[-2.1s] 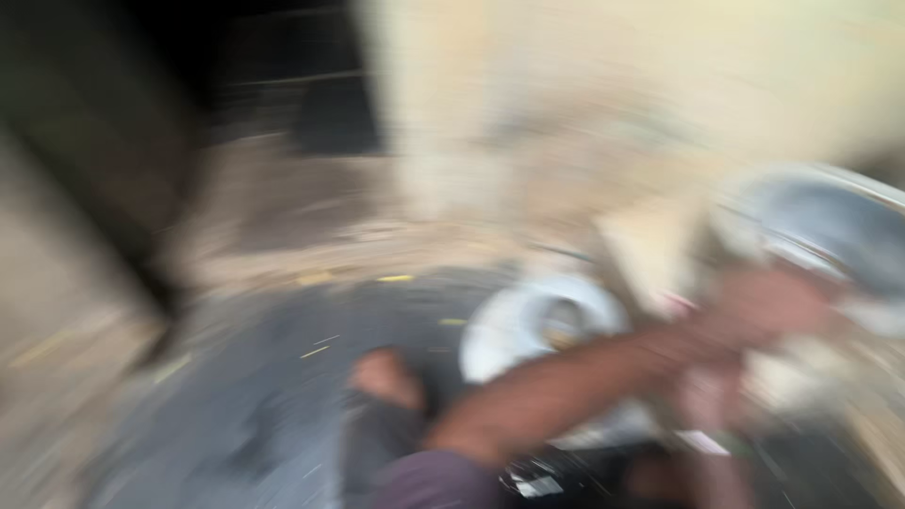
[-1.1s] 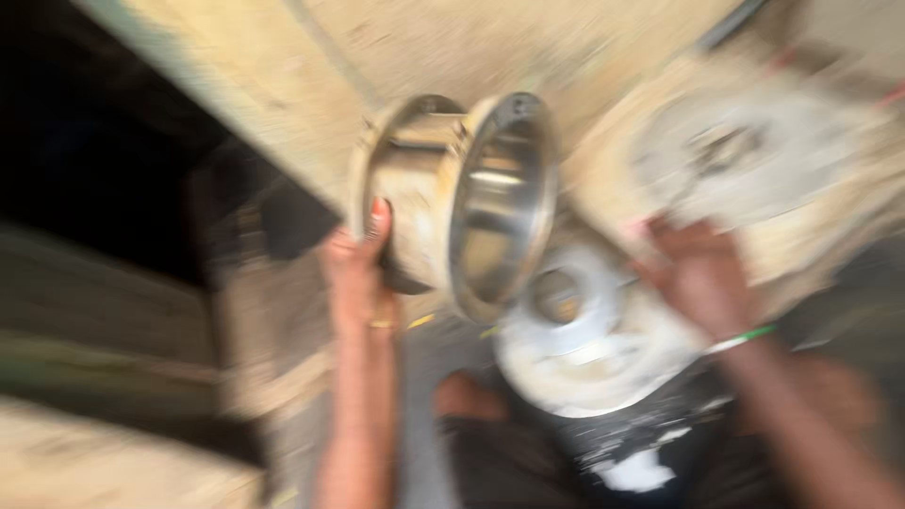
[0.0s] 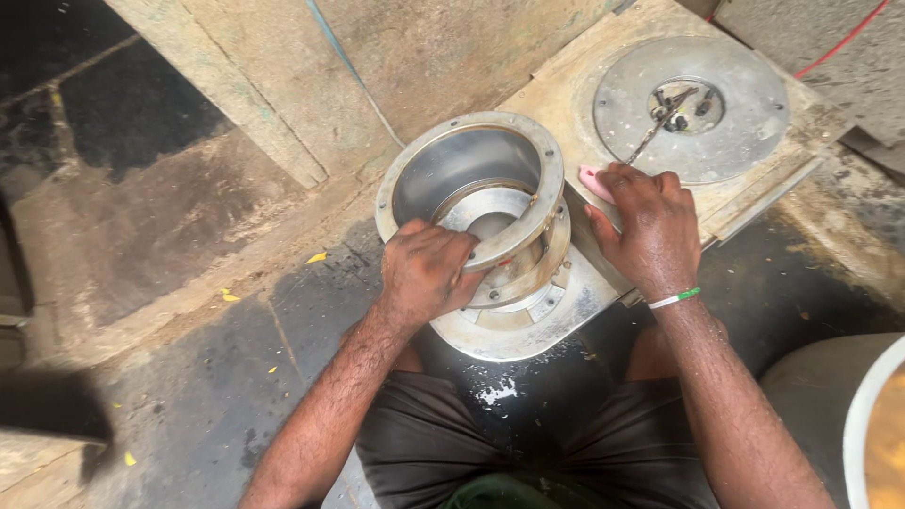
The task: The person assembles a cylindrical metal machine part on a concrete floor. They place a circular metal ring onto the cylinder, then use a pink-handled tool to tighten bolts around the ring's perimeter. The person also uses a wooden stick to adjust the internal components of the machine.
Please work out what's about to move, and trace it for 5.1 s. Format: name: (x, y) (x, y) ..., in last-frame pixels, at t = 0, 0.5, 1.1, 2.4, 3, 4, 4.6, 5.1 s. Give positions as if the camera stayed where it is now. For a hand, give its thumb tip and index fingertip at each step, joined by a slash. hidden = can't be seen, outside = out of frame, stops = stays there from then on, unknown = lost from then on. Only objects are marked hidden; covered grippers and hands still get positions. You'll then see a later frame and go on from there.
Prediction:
flanged steel cylinder: (478, 209) (492, 220) (506, 186) (517, 210) (527, 225) (529, 239) stops
left hand: (488, 266)/(473, 249) (497, 250)/(466, 234) (534, 219)/(484, 202) (380, 238)/(435, 200) (384, 241)/(442, 207) (417, 236)/(446, 219) (431, 217)/(465, 217) (403, 227)/(445, 208)
right hand: (590, 216)/(598, 176) (585, 210)/(599, 176) (595, 207)/(615, 160) (581, 205)/(601, 132) (598, 208)/(608, 153) (605, 218)/(610, 207) (593, 256)/(599, 240) (596, 249)/(590, 236)

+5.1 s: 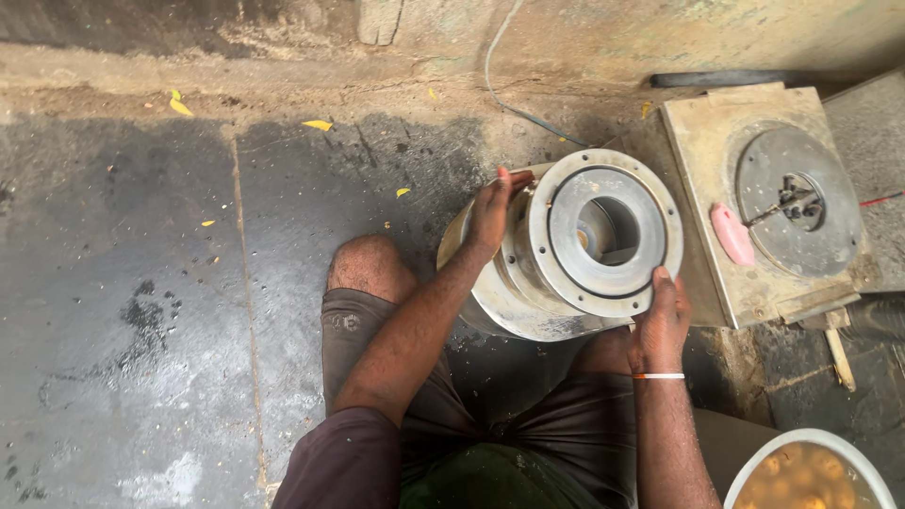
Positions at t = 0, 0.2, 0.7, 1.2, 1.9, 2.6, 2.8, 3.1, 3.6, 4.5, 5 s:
flanged steel cylinder: (594, 236) (594, 236) (596, 237) (595, 240) (599, 240) (601, 239) (597, 240) (587, 239) (616, 243) stops
left hand: (504, 157)/(537, 161) (525, 189)/(533, 177) (513, 216)/(519, 192) (522, 205)/(526, 188) (503, 222)/(507, 202) (494, 215)/(509, 209) (495, 223)/(508, 212) (491, 224)/(495, 212) (482, 197)/(490, 182) (519, 213)/(522, 208) (521, 212)/(517, 211)
right hand: (663, 274)/(652, 259) (665, 272)/(652, 258) (678, 268)/(657, 249) (682, 267)/(662, 238) (680, 274)/(653, 239) (673, 280)/(645, 241) (668, 284)/(638, 249) (656, 285)/(615, 250) (884, 451)/(896, 452) (782, 223)/(770, 199) (834, 213)/(831, 189)

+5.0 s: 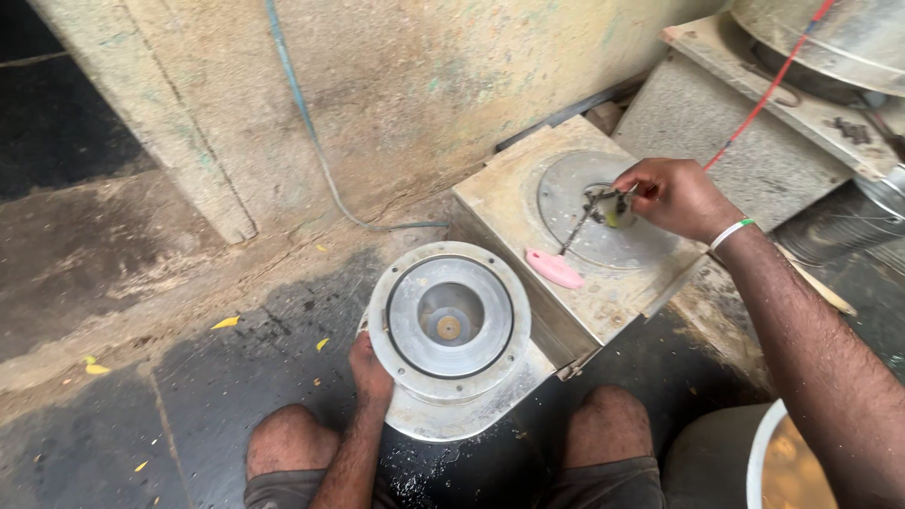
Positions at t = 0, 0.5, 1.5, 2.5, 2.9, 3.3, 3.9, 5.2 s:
small black bolt: (622, 199) hidden hidden (520, 403) (523, 401) hidden hidden hidden
left hand: (393, 324)/(393, 323) (371, 321)/(377, 310) (387, 329)/(384, 313) (388, 344)/(392, 332) (387, 351)/(390, 341) (376, 356)/(380, 359) (372, 350)/(376, 347) (396, 329)/(392, 302)
right hand: (631, 204)/(616, 187) outside (636, 211)/(632, 193) (532, 389)/(525, 380) (517, 383)/(511, 380) (511, 386)/(509, 383) (508, 401)/(512, 376) (418, 402)/(417, 393)

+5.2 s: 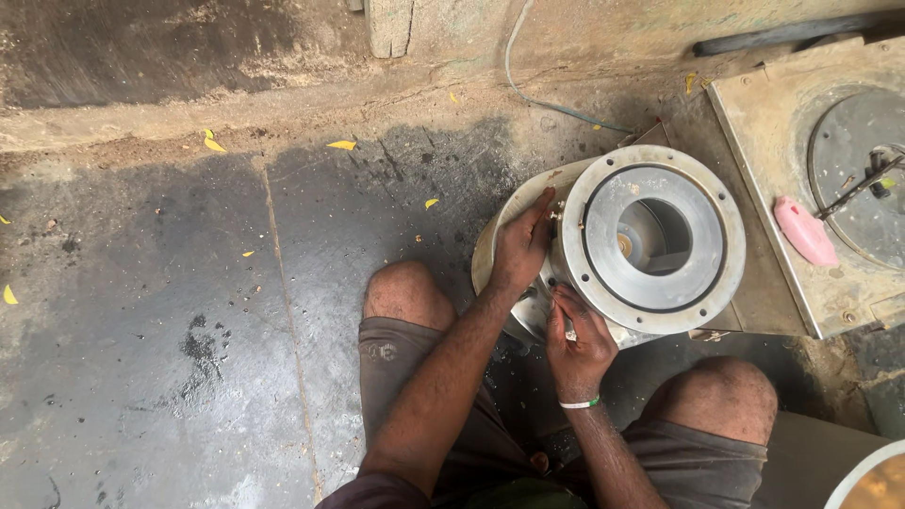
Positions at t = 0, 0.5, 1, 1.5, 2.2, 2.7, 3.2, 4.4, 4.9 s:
small black bolt: (567, 324) (518, 295) (553, 347) (552, 285) hidden hidden hidden (556, 281) (556, 281)
small black bolt: hidden hidden hidden hidden hidden hidden (866, 188) hidden (607, 197)
left hand: (545, 217)/(550, 187) (541, 214)/(551, 186) (541, 215)/(551, 186) (549, 213)/(557, 188) (536, 214)/(548, 193) (541, 221)/(545, 211) (539, 190)/(546, 174) (547, 188)/(568, 203) (552, 191)/(566, 212)
right hand: (556, 302)/(560, 293) (510, 313)/(527, 287) (533, 322)/(542, 316) (556, 293)/(561, 298) (686, 388)/(697, 398) (842, 184)/(869, 162) (883, 198)/(886, 180) (636, 168)/(641, 169) (616, 198)/(614, 199)

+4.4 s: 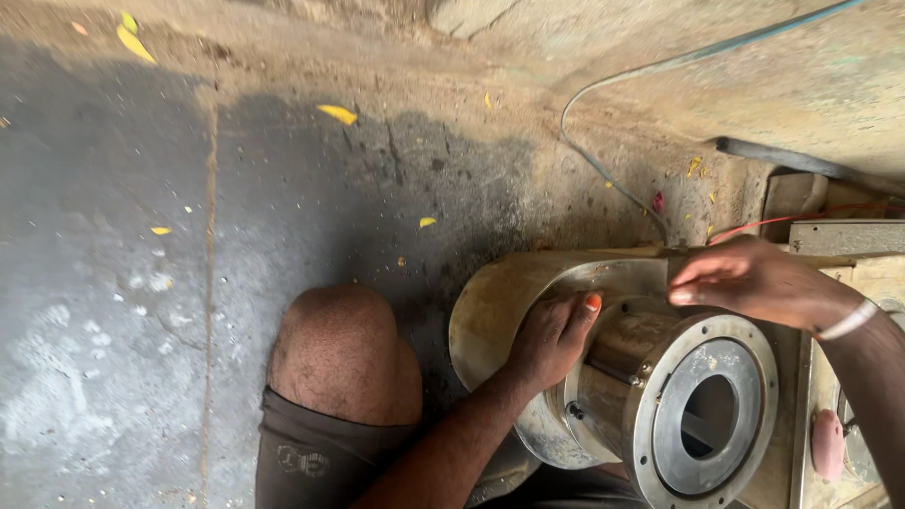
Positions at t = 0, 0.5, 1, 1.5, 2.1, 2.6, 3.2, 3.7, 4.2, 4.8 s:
left hand: (593, 299)/(596, 308) (596, 304)/(593, 320) (598, 304)/(595, 317) (600, 307)/(599, 311) (602, 307)/(602, 312) (602, 311)/(599, 309) (608, 316)/(599, 291) (602, 292)/(588, 285) (591, 283)/(576, 282) (595, 284)/(582, 287)
right hand: (678, 301)/(678, 299) (645, 320)/(637, 315) (634, 314)/(630, 306) (636, 319)/(628, 313) (638, 308)/(633, 301) (637, 312)/(630, 304) (785, 362)/(782, 363) (657, 439)/(676, 410) (624, 405)/(636, 408) (636, 422)/(646, 398)

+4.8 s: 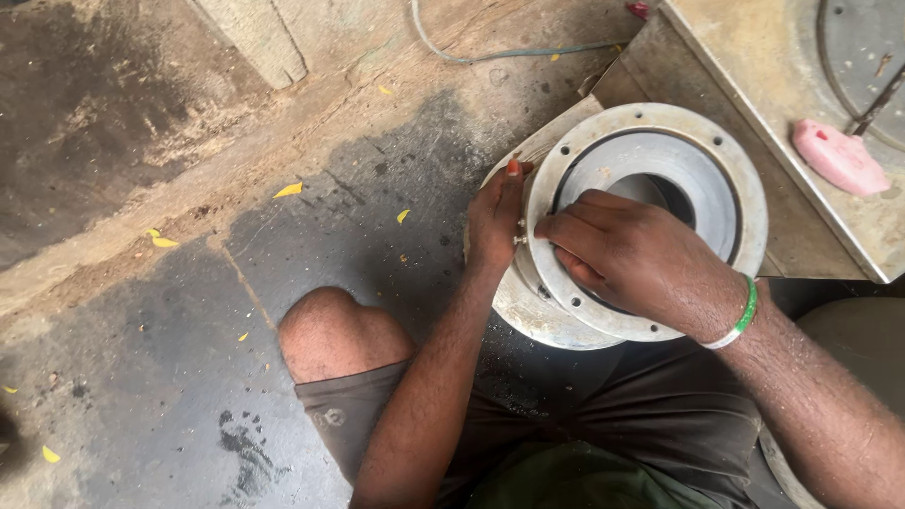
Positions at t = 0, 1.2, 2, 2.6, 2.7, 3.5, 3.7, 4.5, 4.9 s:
pink T-handle hex key: (848, 146) (848, 146) (819, 143) outside outside (858, 300) (760, 284) (736, 277) (746, 285)
left hand: (508, 164)/(530, 171) (504, 166)/(530, 169) (506, 105)/(514, 95) (597, 257)/(604, 160) (583, 255)/(592, 165) (628, 178)/(621, 92) (614, 179)/(610, 95) (617, 178)/(608, 97) (623, 177)/(612, 99)
right hand: (562, 261)/(546, 235) (571, 224)/(575, 213) (766, 180)/(803, 132) outside outside (819, 319)/(840, 253) (738, 305)/(761, 256) (718, 304)/(740, 251) (728, 331)/(732, 261)

